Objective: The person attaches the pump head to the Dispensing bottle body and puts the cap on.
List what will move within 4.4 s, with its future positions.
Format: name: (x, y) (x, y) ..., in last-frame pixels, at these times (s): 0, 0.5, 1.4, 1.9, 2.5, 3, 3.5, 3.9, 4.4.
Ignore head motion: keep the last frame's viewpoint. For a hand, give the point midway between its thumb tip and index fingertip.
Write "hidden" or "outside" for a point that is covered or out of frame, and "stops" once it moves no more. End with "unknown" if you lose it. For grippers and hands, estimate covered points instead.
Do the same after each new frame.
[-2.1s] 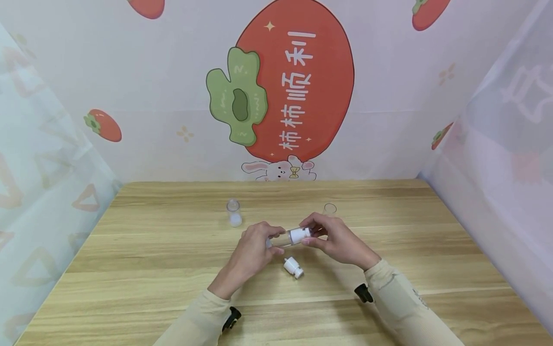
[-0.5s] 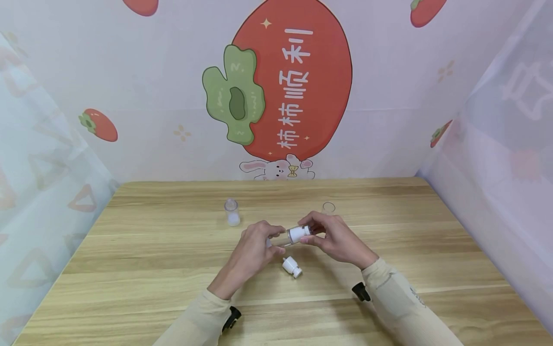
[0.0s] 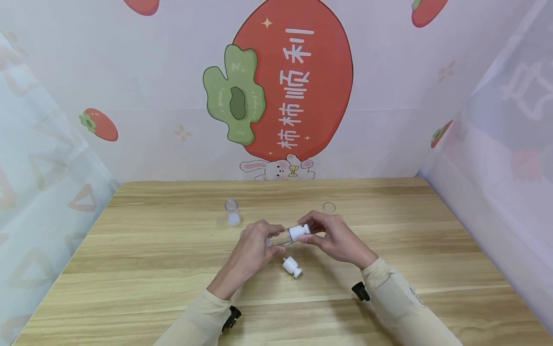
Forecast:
clear bottle with white pump and clear cap: (289, 235) (288, 234) (281, 226) (275, 209) (272, 201) stops
left hand: (282, 242) (280, 241) (273, 235) (270, 216) (268, 206) (267, 202) (268, 201) (265, 204) (262, 212)
right hand: (295, 234) (294, 233) (299, 226) (301, 239) (299, 247) (297, 249) (297, 250) (296, 251) (293, 253)

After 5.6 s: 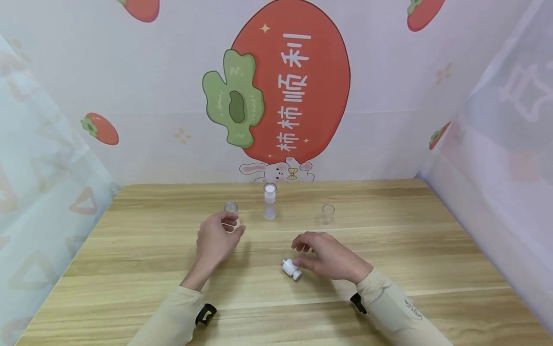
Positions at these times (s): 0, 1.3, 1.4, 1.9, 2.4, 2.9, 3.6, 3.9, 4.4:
clear dispensing bottle body: (232, 214) (233, 215) (233, 214) (234, 214) (238, 214) (244, 213) (246, 214) (249, 215) (253, 216)
left hand: (237, 224) (228, 213) (228, 212) (231, 211) (238, 210) (244, 211) (246, 215) (250, 216) (255, 218)
right hand: (290, 258) (285, 261) (285, 261) (286, 262) (285, 266) (284, 271) (283, 269) (284, 267) (286, 264)

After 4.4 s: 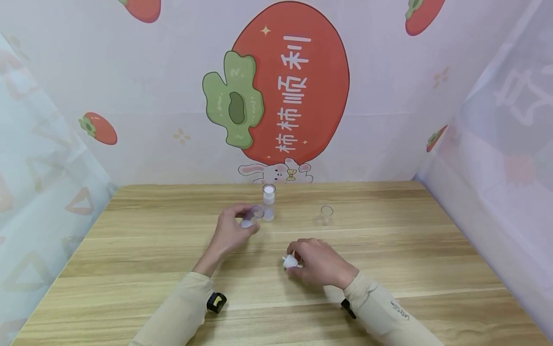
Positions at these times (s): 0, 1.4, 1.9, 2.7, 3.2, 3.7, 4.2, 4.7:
clear dispensing bottle body: (252, 217) (263, 223) (266, 224) (268, 228) (271, 229) (273, 231) stops
white pump head: (292, 261) (304, 231) (306, 227) (305, 222) (305, 219) (302, 219) (300, 221) (299, 223)
left hand: (254, 219) (264, 226) (265, 227) (268, 232) (270, 234) (272, 236) stops
right hand: (284, 265) (293, 233) (296, 230) (298, 225) (298, 222) (295, 223) (293, 224) (292, 226)

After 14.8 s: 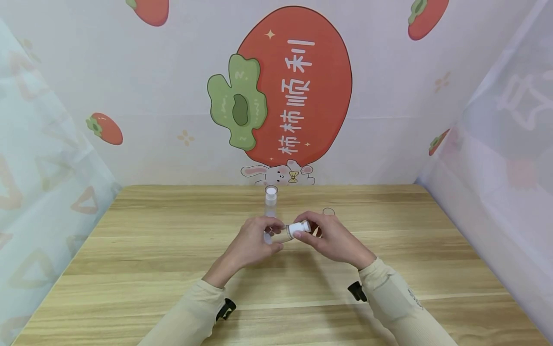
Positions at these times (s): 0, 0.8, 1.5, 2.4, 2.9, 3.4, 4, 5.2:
right hand: (290, 234) (290, 233) (290, 232) (289, 234) (289, 234) (289, 234) (295, 234) (321, 215)

